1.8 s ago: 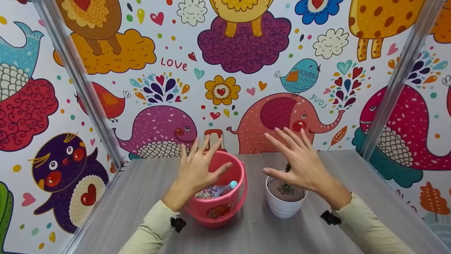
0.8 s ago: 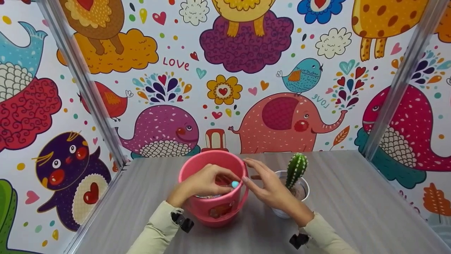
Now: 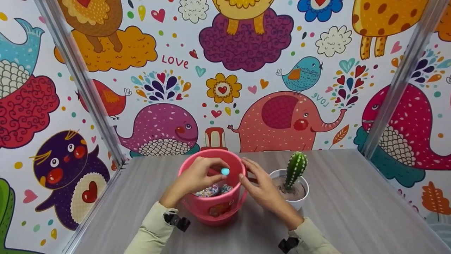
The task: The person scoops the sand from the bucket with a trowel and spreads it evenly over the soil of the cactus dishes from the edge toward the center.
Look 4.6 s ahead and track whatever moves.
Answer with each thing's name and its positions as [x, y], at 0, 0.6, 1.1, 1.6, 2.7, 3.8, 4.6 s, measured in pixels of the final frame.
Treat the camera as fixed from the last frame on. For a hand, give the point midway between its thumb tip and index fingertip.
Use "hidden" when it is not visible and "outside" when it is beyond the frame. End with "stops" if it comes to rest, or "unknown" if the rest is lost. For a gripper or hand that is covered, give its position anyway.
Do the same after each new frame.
light blue toy trowel: [223, 179] [215, 173] [211, 177] [207, 180] [207, 183] [207, 188] [214, 187]
left hand: [228, 177] [215, 162] [211, 163] [203, 175] [198, 185] [197, 192] [203, 190]

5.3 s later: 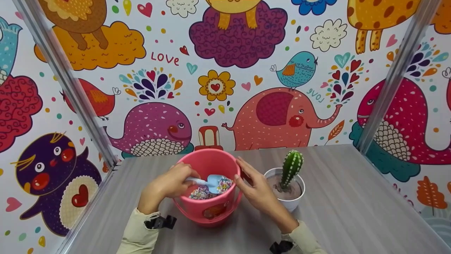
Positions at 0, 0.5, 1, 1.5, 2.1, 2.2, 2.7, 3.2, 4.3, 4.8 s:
light blue toy trowel: [209, 183] [206, 180] [204, 177] [204, 173] [206, 173] [206, 173] [207, 169] [215, 166] [241, 170] [248, 170]
left hand: [196, 187] [194, 184] [193, 183] [193, 180] [195, 181] [195, 180] [195, 176] [203, 173] [229, 176] [238, 176]
right hand: [234, 171] [234, 171] [234, 171] [235, 171] [237, 173] [238, 174] [255, 187] [280, 188] [289, 187] unknown

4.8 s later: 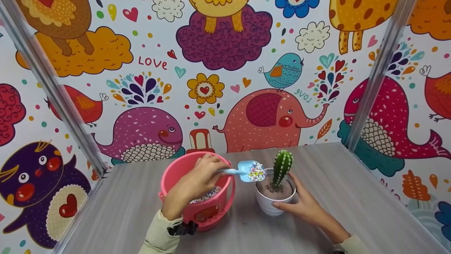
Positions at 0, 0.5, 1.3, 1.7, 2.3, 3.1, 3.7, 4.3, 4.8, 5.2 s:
light blue toy trowel: [239, 171] [241, 171] [242, 171] [243, 170] [246, 169] [250, 166] [249, 165] [242, 166] [229, 167] [218, 167]
left hand: [229, 178] [233, 177] [233, 176] [237, 174] [238, 174] [243, 172] [242, 172] [233, 173] [219, 176] [207, 175]

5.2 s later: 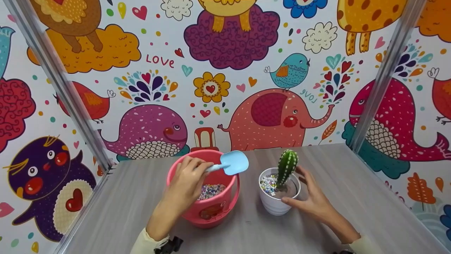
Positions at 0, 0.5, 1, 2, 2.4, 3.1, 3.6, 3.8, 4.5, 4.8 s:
light blue toy trowel: [223, 165] [211, 166] [203, 168] [197, 177] [195, 180] [191, 186] [195, 189] [195, 190] [197, 190] [202, 186]
left hand: [213, 173] [199, 173] [190, 175] [186, 180] [185, 182] [185, 186] [187, 190] [187, 189] [192, 191] [196, 188]
right hand: [289, 183] [295, 174] [262, 186] [229, 181] [229, 177] [230, 173] stops

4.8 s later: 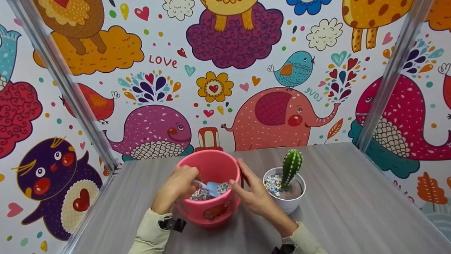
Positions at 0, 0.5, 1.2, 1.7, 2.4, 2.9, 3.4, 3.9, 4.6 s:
light blue toy trowel: [206, 186] [207, 184] [208, 181] [207, 178] [204, 175] [202, 175] [203, 174] [206, 173] [209, 169]
left hand: [199, 189] [201, 187] [201, 184] [199, 182] [196, 179] [193, 179] [194, 178] [195, 177] [197, 173]
right hand: [233, 173] [234, 173] [234, 173] [234, 173] [233, 173] [234, 173] [234, 174] [235, 174] [240, 186]

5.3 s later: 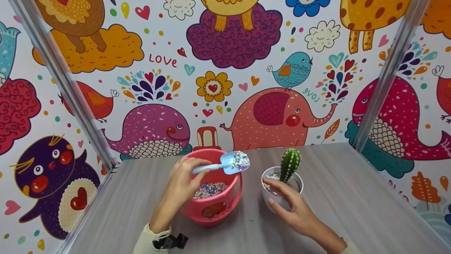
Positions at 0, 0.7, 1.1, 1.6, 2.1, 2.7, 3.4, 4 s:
light blue toy trowel: [222, 166] [239, 167] [244, 168] [252, 172] [251, 173] [251, 172] [252, 168] [254, 175]
left hand: [211, 170] [227, 171] [235, 171] [245, 174] [246, 176] [246, 176] [245, 173] [248, 180]
right hand: [265, 193] [306, 180] [293, 181] [288, 189] stops

